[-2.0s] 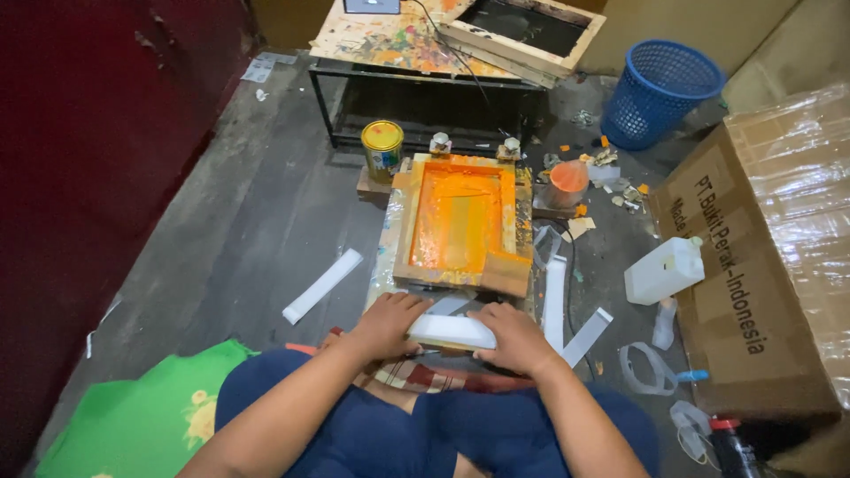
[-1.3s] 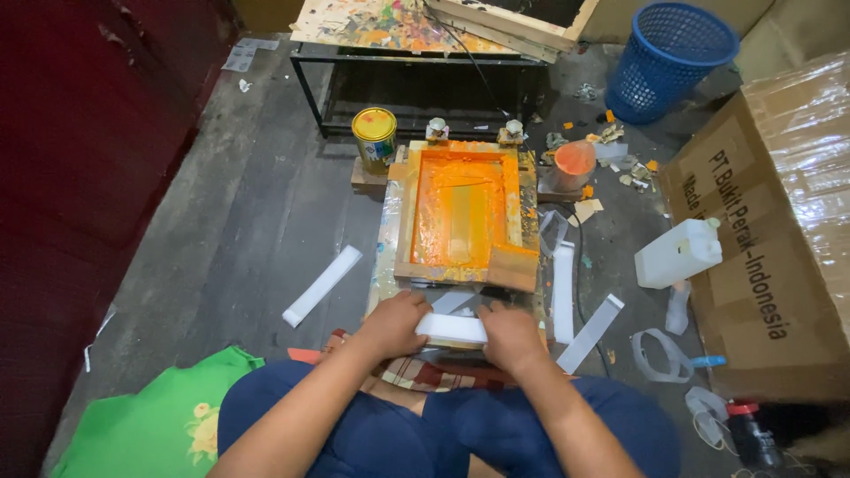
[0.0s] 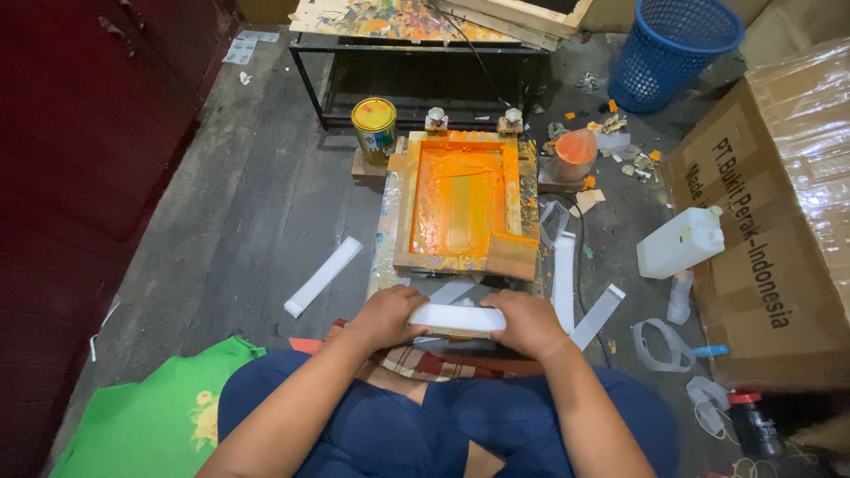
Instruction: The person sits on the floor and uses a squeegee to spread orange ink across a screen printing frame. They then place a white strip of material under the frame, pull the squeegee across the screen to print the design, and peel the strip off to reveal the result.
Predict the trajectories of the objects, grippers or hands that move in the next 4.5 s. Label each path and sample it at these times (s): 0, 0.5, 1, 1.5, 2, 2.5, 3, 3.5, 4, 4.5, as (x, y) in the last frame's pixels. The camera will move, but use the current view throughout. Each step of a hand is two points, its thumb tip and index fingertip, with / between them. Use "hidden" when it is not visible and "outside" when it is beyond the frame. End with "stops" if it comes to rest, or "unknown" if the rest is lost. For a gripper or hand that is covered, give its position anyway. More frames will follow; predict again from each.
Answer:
translucent white strip: hidden hidden hidden hidden hidden (463, 287) (468, 271) (491, 287) (507, 296) (486, 286)
left hand: (426, 330)/(425, 302) (427, 329)/(425, 302) (430, 327)/(427, 300) (431, 328)/(429, 301) (432, 325)/(428, 299) (436, 305)/(429, 262) (417, 275)/(413, 257) (433, 285)/(429, 273) (449, 302)/(447, 293) (427, 280)/(429, 279)
right hand: (495, 333)/(487, 306) (499, 332)/(491, 309) (496, 329)/(494, 308) (496, 329)/(494, 306) (496, 327)/(493, 303) (502, 310)/(502, 280) (506, 277)/(513, 259) (469, 284)/(466, 289) (460, 297)/(452, 284) (483, 284)/(474, 271)

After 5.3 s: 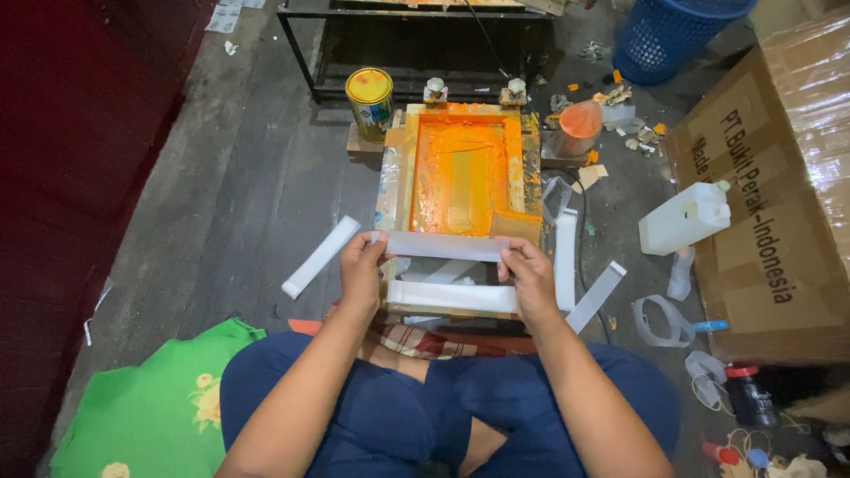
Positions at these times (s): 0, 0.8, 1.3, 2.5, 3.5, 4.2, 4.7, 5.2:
translucent white strip: (441, 246) (421, 260) (402, 267) (446, 249) (455, 239) (463, 241) (483, 259) (504, 281)
left hand: (382, 237)/(386, 236) (439, 270)/(447, 243) (447, 274)/(461, 257) (417, 249)/(417, 239) (392, 241)/(392, 234) (401, 246)/(400, 233) (423, 260)/(414, 251) (443, 282)/(435, 269)
right hand: (504, 251)/(497, 239) (485, 265)/(485, 259) (466, 279)/(474, 283) (503, 250)/(510, 246) (526, 246)/(521, 248) (515, 247)/(529, 229) (486, 258)/(483, 240) (461, 275)/(455, 259)

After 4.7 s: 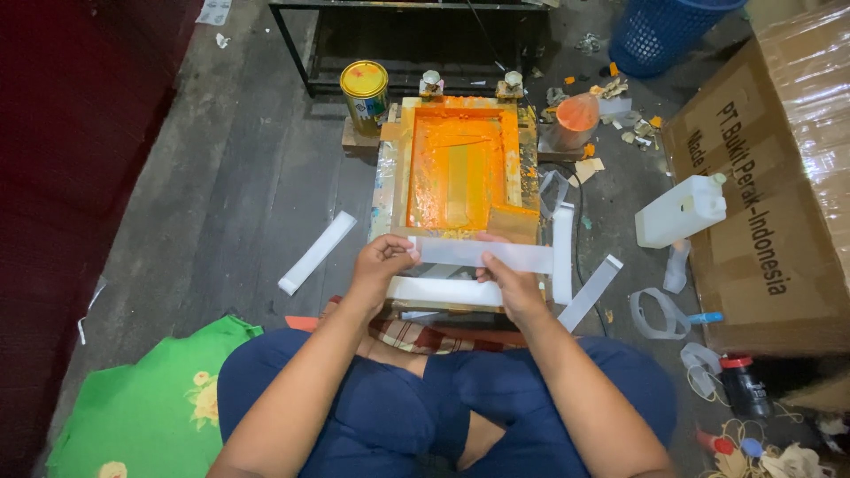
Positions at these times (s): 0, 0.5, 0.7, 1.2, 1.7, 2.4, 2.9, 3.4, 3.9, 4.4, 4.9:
translucent white strip: (481, 254) (502, 276) (501, 272) (465, 256) (433, 244) (432, 239) (428, 242) (407, 258) (407, 260) (409, 256) (417, 256)
left hand: (420, 256)/(411, 246) (441, 277)/(432, 264) (437, 275)/(430, 262) (402, 254)/(397, 245) (372, 241)/(360, 232) (374, 234)/(370, 222) (411, 242)/(413, 227) (444, 267)/(450, 247) (443, 266)/(453, 253) (429, 255)/(440, 248) (420, 245)/(430, 241)
right hand: (484, 253)/(481, 235) (459, 270)/(453, 255) (462, 268)/(457, 252) (476, 256)/(470, 243) (483, 253)/(478, 239) (493, 248)/(489, 238) (487, 252)/(487, 243) (465, 272)/(467, 267) (462, 276)/(463, 273) (467, 271)/(468, 266) (473, 265)/(476, 263)

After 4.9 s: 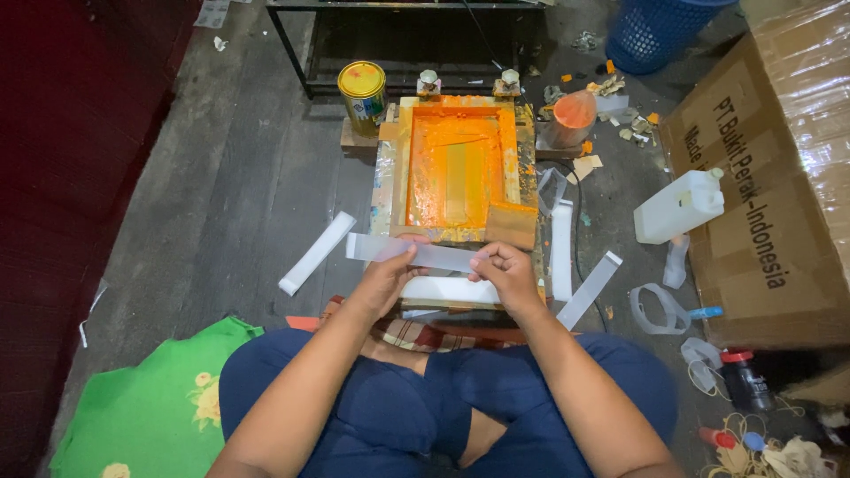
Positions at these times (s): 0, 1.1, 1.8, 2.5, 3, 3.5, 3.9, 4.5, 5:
translucent white strip: (414, 254) (443, 248) (461, 241) (480, 245) (439, 265) (437, 302) (438, 308) (449, 250) (444, 223)
wooden screen printing frame with orange ink: (454, 169) (454, 169) (454, 169) (454, 169) (454, 169) (454, 169) (458, 172) (449, 141) (450, 138)
wooden squeegee: (510, 224) (510, 224) (510, 224) (510, 224) (510, 224) (510, 224) (510, 223) (522, 166) (523, 163)
left hand: (417, 243)/(427, 239) (417, 244)/(424, 237) (413, 247)/(417, 232) (432, 283)/(434, 264) (430, 311)/(434, 287) (424, 330)/(432, 302) (421, 333)/(434, 305) (437, 277)/(439, 249) (456, 276)/(452, 261)
right hand: (470, 262)/(474, 260) (501, 244)/(501, 243) (517, 231)/(519, 230) (517, 224)/(534, 202) (467, 220)/(475, 194) (498, 252)/(494, 217) (494, 246)/(495, 220) (492, 193)/(508, 165) (493, 194)/(503, 167)

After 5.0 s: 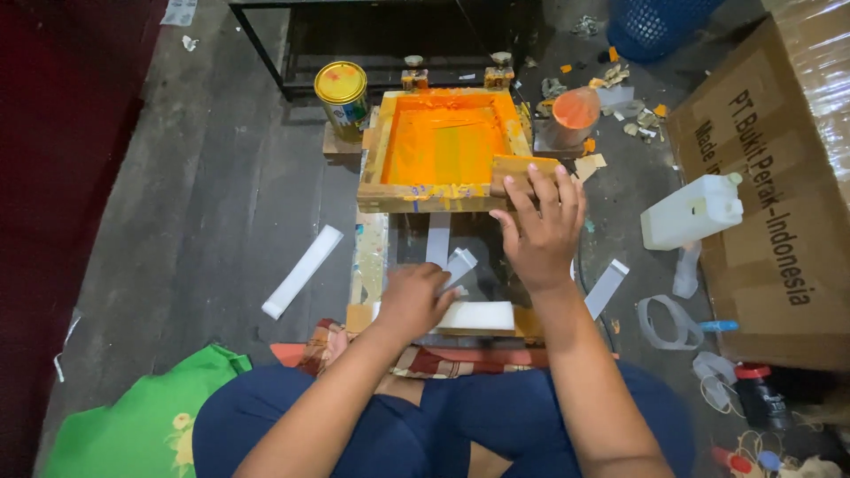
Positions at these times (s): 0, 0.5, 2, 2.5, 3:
wooden screen printing frame with orange ink: (444, 149) (442, 158) (445, 181) stops
wooden squeegee: (525, 175) (521, 187) (471, 183) (468, 205) (468, 235)
left hand: (455, 294)/(450, 276) (463, 306)/(461, 277) (417, 275)/(404, 239) (418, 279)/(402, 236) (416, 287)/(399, 242)
right hand: (492, 208)/(503, 180) (488, 224)/(500, 194) (478, 187)/(460, 180) (463, 225)/(454, 194) (466, 250)/(454, 223)

